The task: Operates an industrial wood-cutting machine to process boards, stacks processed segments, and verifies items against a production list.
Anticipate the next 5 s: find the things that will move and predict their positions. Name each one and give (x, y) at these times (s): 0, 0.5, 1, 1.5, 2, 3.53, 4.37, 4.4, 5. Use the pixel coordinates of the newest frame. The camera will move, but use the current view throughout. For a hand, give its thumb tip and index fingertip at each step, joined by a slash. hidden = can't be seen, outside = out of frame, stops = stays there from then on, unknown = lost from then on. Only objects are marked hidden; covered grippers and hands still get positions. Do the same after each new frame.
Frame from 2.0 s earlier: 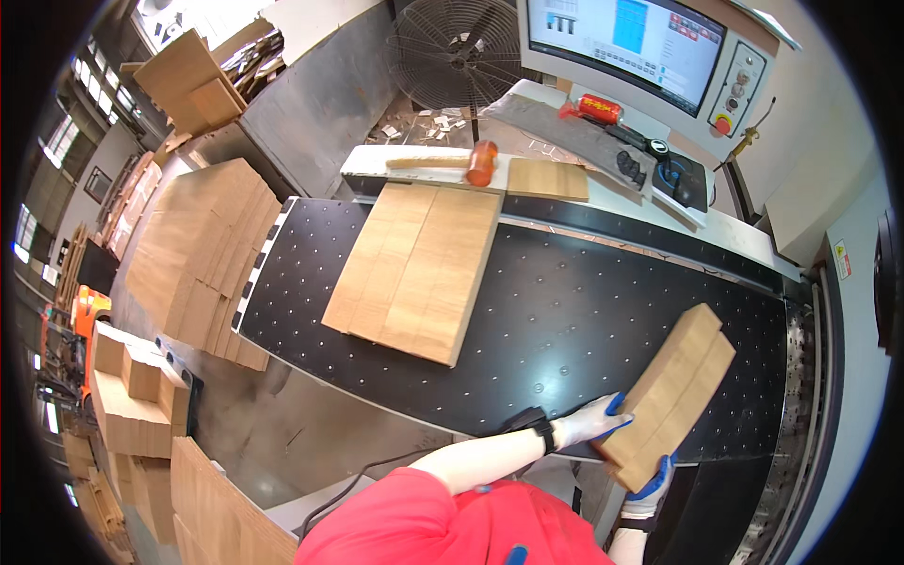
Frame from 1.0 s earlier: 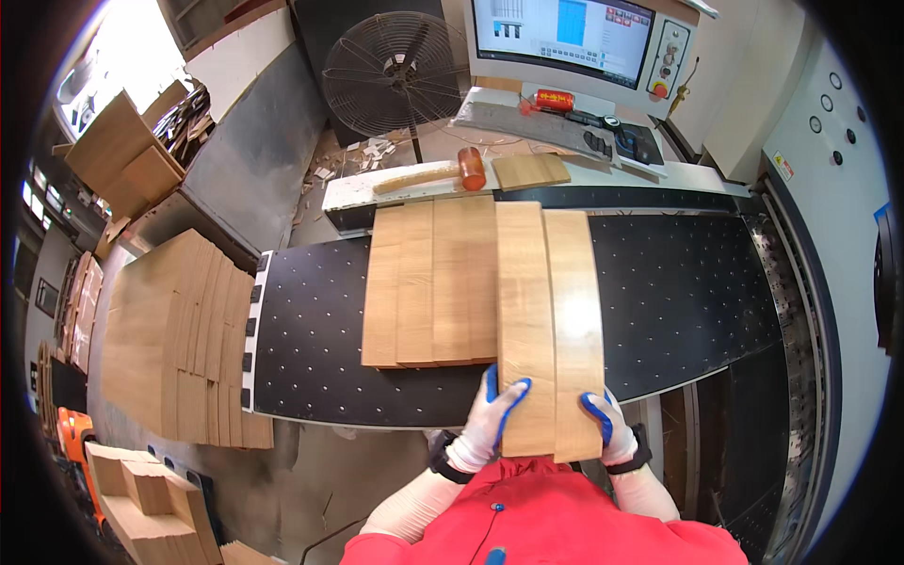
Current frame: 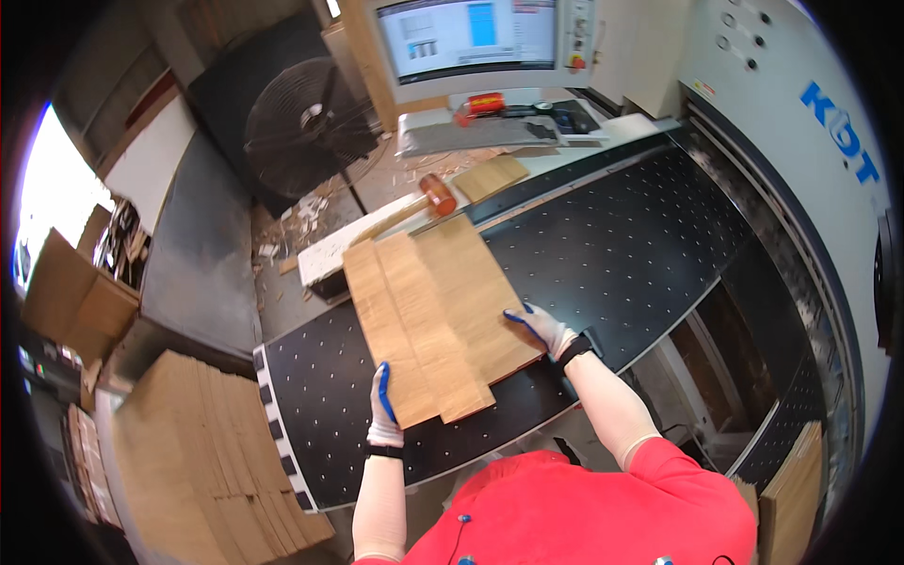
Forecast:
narrow bundle of wooden strips: (414, 332) (403, 374) (422, 377) hidden hidden hidden hidden hidden hidden
wide stack of wooden strips: (466, 299) (468, 335) (493, 337) (432, 361) (426, 357) stops
orange air blow gun: hidden hidden hidden hidden hidden (573, 292) (749, 334) (763, 321) (797, 279)
left hand: (384, 367)/(397, 359) (368, 418)/(388, 405) (388, 420)/(402, 410) (353, 417)/(372, 399) (415, 337)/(381, 311) (448, 324)/(404, 304) (577, 308)/(559, 288) (575, 303)/(559, 283) (572, 266)/(558, 245)
right hand: (507, 312)/(500, 312) (499, 355)/(497, 338) (542, 360)/(526, 351) (515, 363)/(519, 344) (558, 419)/(562, 407) (585, 335)/(574, 325) (750, 341)/(744, 345) (763, 333)/(757, 337) (794, 272)/(794, 280)

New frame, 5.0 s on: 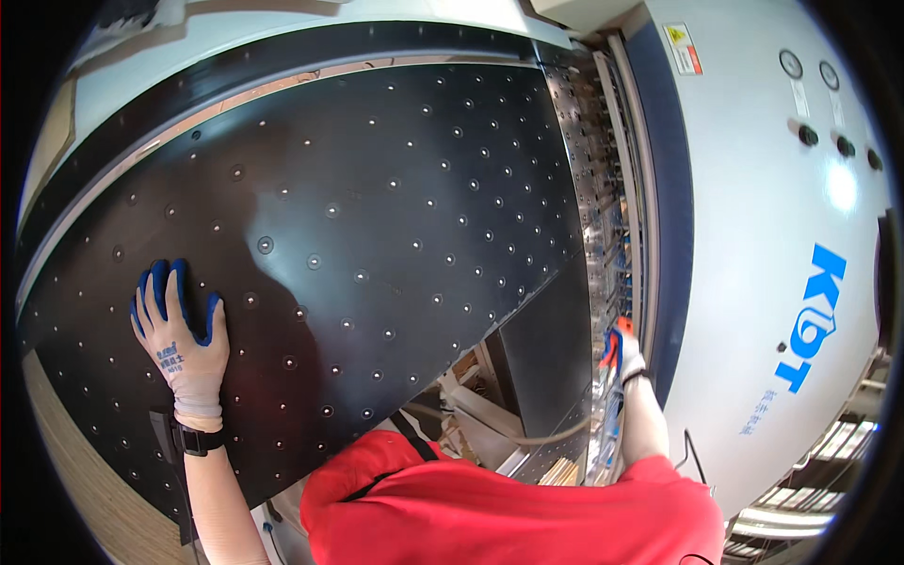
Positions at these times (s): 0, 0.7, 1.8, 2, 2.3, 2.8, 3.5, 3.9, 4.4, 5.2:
orange air blow gun: (620, 333) (554, 88) (537, 429) (516, 466) (523, 446) (412, 375) hidden hidden hidden hidden
left hand: (206, 299)/(174, 261) (215, 312)/(177, 270) (197, 278)/(170, 244) (213, 297)/(187, 262) (268, 392)/(245, 366) (263, 520)/(248, 506) unknown
right hand: (620, 323)/(616, 333) (560, 95)/(566, 102) (527, 416)/(523, 422) (517, 454)/(509, 456) (522, 445)/(513, 443) (409, 382)/(411, 376) (346, 457)/(350, 454) (113, 426)/(105, 413) (135, 530)/(117, 504) unknown

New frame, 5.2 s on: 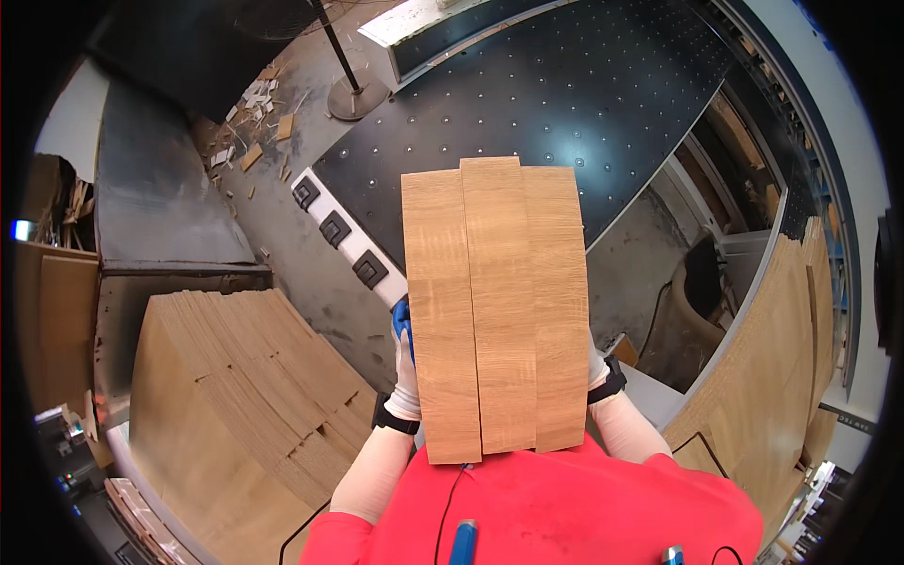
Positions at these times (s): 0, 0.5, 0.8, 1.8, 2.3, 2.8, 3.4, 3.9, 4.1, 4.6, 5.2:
wide stack of wooden strips: (497, 311) (495, 341) (502, 340) (366, 369) (364, 518) outside outside outside outside outside outside
left hand: (408, 326)/(441, 311) (416, 365)/(440, 358) (422, 368)/(443, 361) (346, 485)/(359, 459) outside outside outside outside outside outside outside

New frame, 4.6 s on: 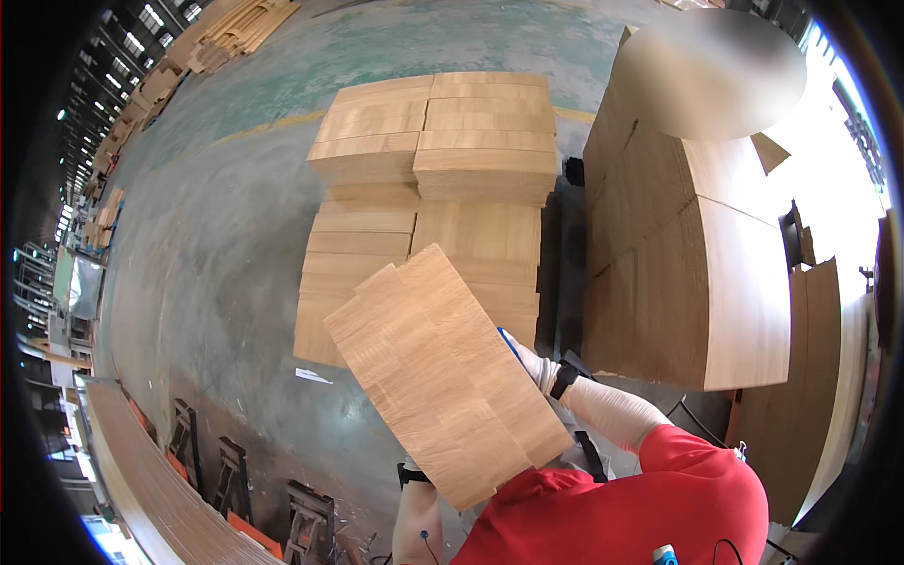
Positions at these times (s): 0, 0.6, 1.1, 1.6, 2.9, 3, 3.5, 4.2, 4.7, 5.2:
wide stack of wooden strips: (446, 373) (448, 313) (465, 303) (457, 303) (485, 225) (485, 225) (485, 225) hidden hidden hidden
left hand: (410, 428)/(426, 415) (443, 336)/(454, 328) (448, 316)/(454, 310) (450, 304)/(467, 295) (424, 301)/(432, 295) (432, 304)/(439, 297) (430, 549)/(430, 538) outside outside outside
right hand: (498, 332)/(474, 342) (477, 228)/(461, 249) (493, 216)/(488, 231) (565, 251)/(539, 255) (552, 221)/(543, 212) (569, 228)/(567, 218) (500, 306)/(513, 294) outside outside unknown

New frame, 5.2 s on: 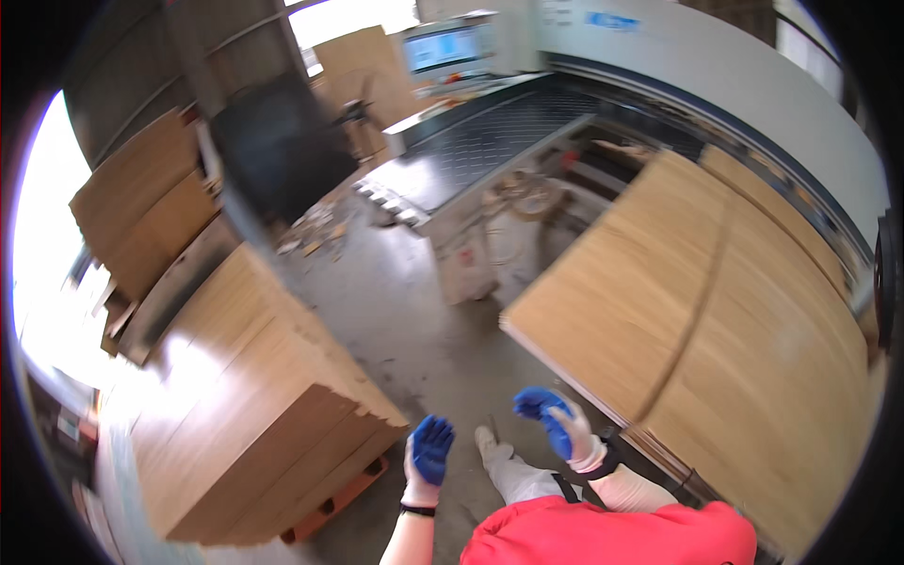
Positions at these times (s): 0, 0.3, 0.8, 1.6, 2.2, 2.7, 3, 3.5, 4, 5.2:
clipboard with production papers: (475, 16) (475, 16) (475, 16) (475, 16) (475, 16) (475, 16) (497, 7) (508, 45) (531, 124) (528, 137)
left hand: (412, 431)/(434, 416) (413, 354)/(437, 340) (439, 239)/(447, 242) (515, 165)/(507, 155) (530, 147)/(519, 141) (517, 146)/(506, 143) (514, 144)/(504, 141) (517, 145)/(507, 142) (503, 131)/(510, 129) (494, 164)/(483, 164)
right hand: (551, 408)/(531, 390) (485, 268)/(466, 264) (515, 204)/(503, 204) (632, 175)/(625, 173) (579, 113)/(573, 115) (501, 18)/(498, 25) (483, 11)/(480, 14) (536, 55)/(528, 55) (553, 114)/(547, 122) (487, 73)/(486, 73)

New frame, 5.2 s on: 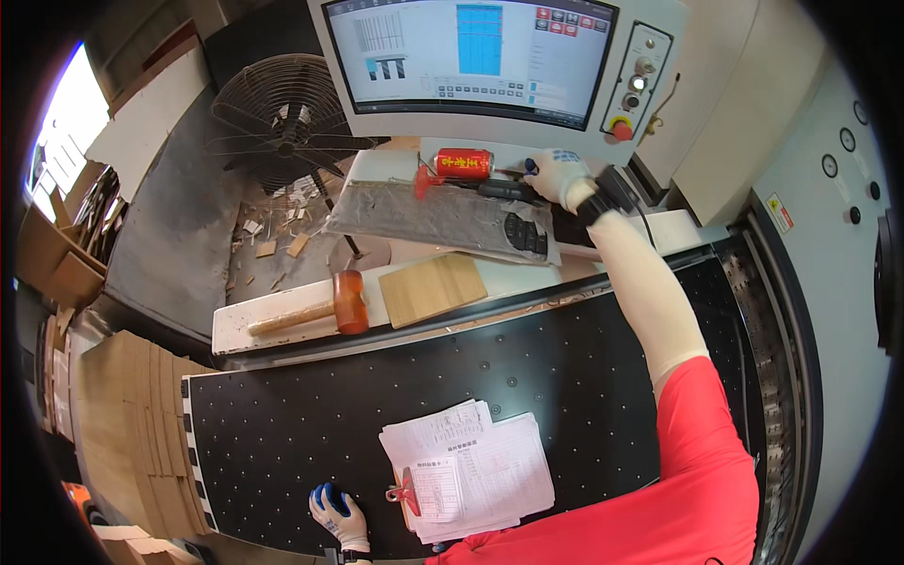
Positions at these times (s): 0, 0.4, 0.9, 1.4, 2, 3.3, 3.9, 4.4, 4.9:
red pen: (514, 171) (540, 263) (563, 383) (574, 481) (555, 466) (549, 455) (476, 490) (493, 486) (578, 457)
left hand: (346, 498)/(326, 488) (343, 491)/(322, 481) (348, 493)/(327, 482) (467, 533)/(462, 506) (502, 512)/(479, 484) (437, 498)/(433, 489) (379, 524)/(383, 503) (446, 518)/(456, 497) (343, 483)/(350, 476)
right hand: (530, 180)/(534, 171) (512, 142)/(513, 139) (578, 155)/(583, 136) (561, 486)/(564, 473) (542, 484)/(547, 470) (537, 459)/(535, 462) (457, 502)/(453, 486) (466, 504)/(475, 484) (567, 458)/(557, 456)

